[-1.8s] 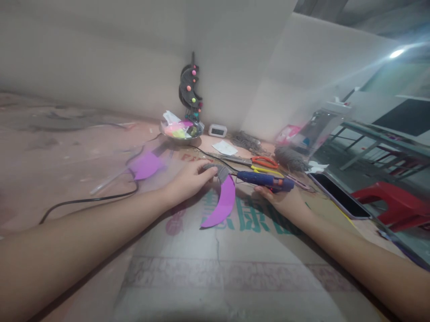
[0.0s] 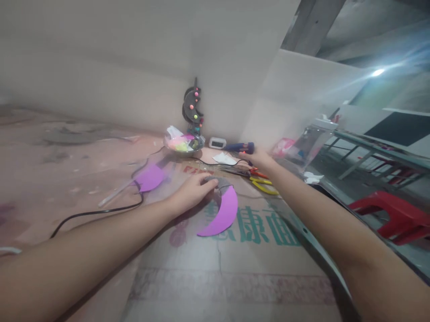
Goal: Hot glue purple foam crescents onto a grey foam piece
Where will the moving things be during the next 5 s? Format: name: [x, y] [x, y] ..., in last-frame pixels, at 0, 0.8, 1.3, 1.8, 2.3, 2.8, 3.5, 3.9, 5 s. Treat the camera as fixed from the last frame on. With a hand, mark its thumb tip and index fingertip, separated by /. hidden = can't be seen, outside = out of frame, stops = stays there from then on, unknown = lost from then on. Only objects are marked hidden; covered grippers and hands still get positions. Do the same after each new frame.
purple and grey foam crescent: [228, 206] [228, 206] [228, 207] [229, 209] [229, 209] [229, 211] [230, 216] stops
thin grey yarn strand: hidden hidden [237, 195] [244, 190] [237, 191] [239, 193] [239, 193] [239, 193] [252, 193]
left hand: [220, 181]/[214, 190] [220, 182]/[216, 191] [219, 181]/[213, 191] [219, 183]/[212, 193] [221, 184]/[216, 194] [220, 186]/[214, 193] [223, 191]/[216, 199] stops
right hand: [241, 154]/[243, 152] [244, 173]/[240, 170] [239, 195]/[238, 198] [247, 184]/[248, 190] [240, 189]/[236, 180] [239, 191]/[241, 193] stops

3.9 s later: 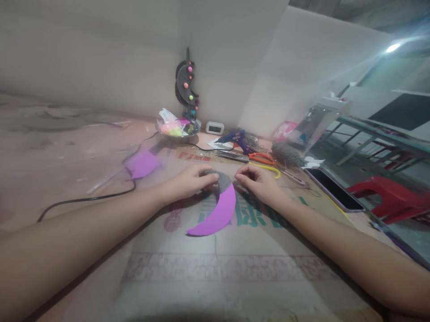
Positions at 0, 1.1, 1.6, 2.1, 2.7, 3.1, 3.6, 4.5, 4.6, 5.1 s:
purple and grey foam crescent: [226, 203] [227, 200] [227, 201] [226, 195] [223, 194] [220, 194] [221, 196] [220, 195] stops
thin grey yarn strand: [236, 178] [250, 178] [250, 178] [250, 178] [233, 177] stops
left hand: [220, 177]/[213, 186] [219, 175]/[210, 184] [219, 175]/[210, 183] [216, 171]/[208, 180] [219, 170]/[213, 181] [220, 169]/[213, 178] [221, 172]/[216, 180] [220, 171]/[211, 182] stops

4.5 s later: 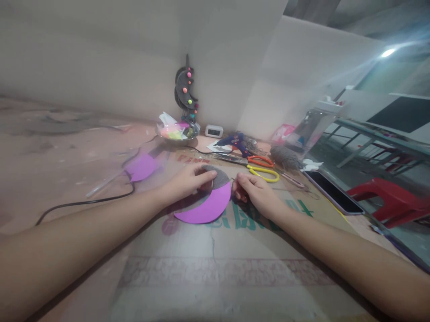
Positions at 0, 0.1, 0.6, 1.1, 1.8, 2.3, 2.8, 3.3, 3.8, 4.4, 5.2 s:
right hand: [237, 173]/[236, 193] [240, 171]/[237, 187] [235, 176]/[237, 183] [230, 180]/[233, 190] [228, 182]/[232, 190] [234, 176]/[233, 189] [230, 182]/[234, 186] [231, 184]/[234, 181] [237, 184]/[237, 181] [232, 180]/[236, 185] [235, 187]/[238, 181]

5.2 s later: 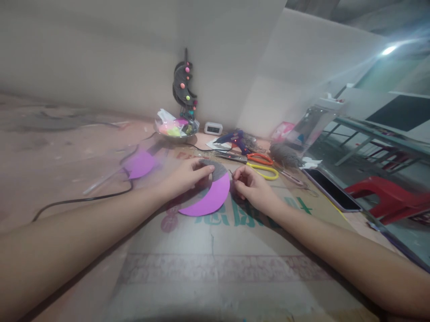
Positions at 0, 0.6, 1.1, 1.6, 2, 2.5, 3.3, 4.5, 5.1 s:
purple and grey foam crescent: [218, 191] [218, 191] [218, 191] [218, 191] [218, 191] [218, 192] [222, 199] [221, 193] [222, 192]
right hand: [235, 185]/[237, 179] [237, 179]/[237, 179] [230, 178]/[236, 185] [229, 183]/[231, 180] [231, 181]/[229, 181] [227, 183]/[232, 191] [233, 173]/[240, 192] [229, 179]/[234, 192] [228, 181]/[234, 191]

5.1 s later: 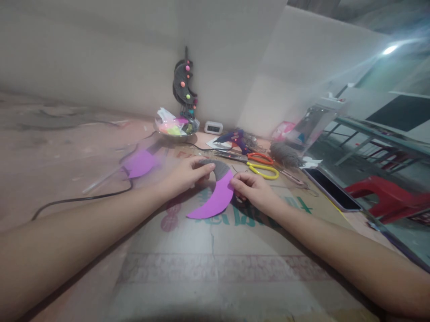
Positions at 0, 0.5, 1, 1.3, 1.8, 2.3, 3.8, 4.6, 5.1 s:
blue hot glue gun: [233, 138] [233, 138] [233, 138] [233, 138] [233, 138] [233, 138] [233, 138] [241, 124] [266, 142]
purple and grey foam crescent: [222, 191] [221, 189] [244, 164] [233, 168] [230, 161] [214, 142] [231, 172] [231, 171] [223, 160]
thin grey yarn strand: [235, 171] [236, 170] hidden hidden hidden [221, 180] [226, 211] stops
left hand: [217, 166]/[209, 177] [215, 163]/[206, 178] [212, 158]/[205, 168] [216, 164]/[215, 180] [211, 162]/[204, 175] [197, 149]/[197, 158] [214, 165]/[206, 177] [215, 166]/[206, 176] [207, 157]/[200, 171]
right hand: [228, 180]/[234, 191] [224, 191]/[226, 194] [247, 169]/[253, 172] [240, 178]/[244, 181] [234, 180]/[241, 178] [229, 194]/[221, 172] [252, 151]/[253, 138] [241, 136]/[243, 134] [255, 160]/[252, 159]

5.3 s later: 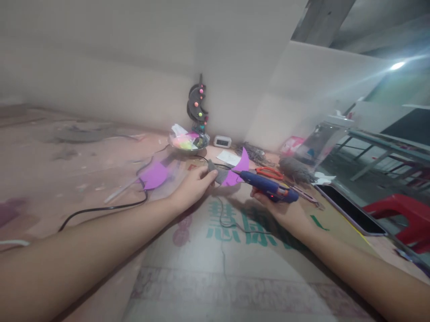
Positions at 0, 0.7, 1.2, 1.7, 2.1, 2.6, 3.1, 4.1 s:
blue hot glue gun: [267, 185] [258, 196] [257, 196] [257, 196] [257, 197] [258, 196] [260, 195] [263, 192]
right hand: [256, 193]/[257, 195] [249, 200]/[256, 202] [249, 200]/[258, 203] [248, 200]/[258, 204] [249, 200]/[259, 204] [249, 199]/[258, 202] [250, 198]/[258, 202] [253, 194]/[256, 196]

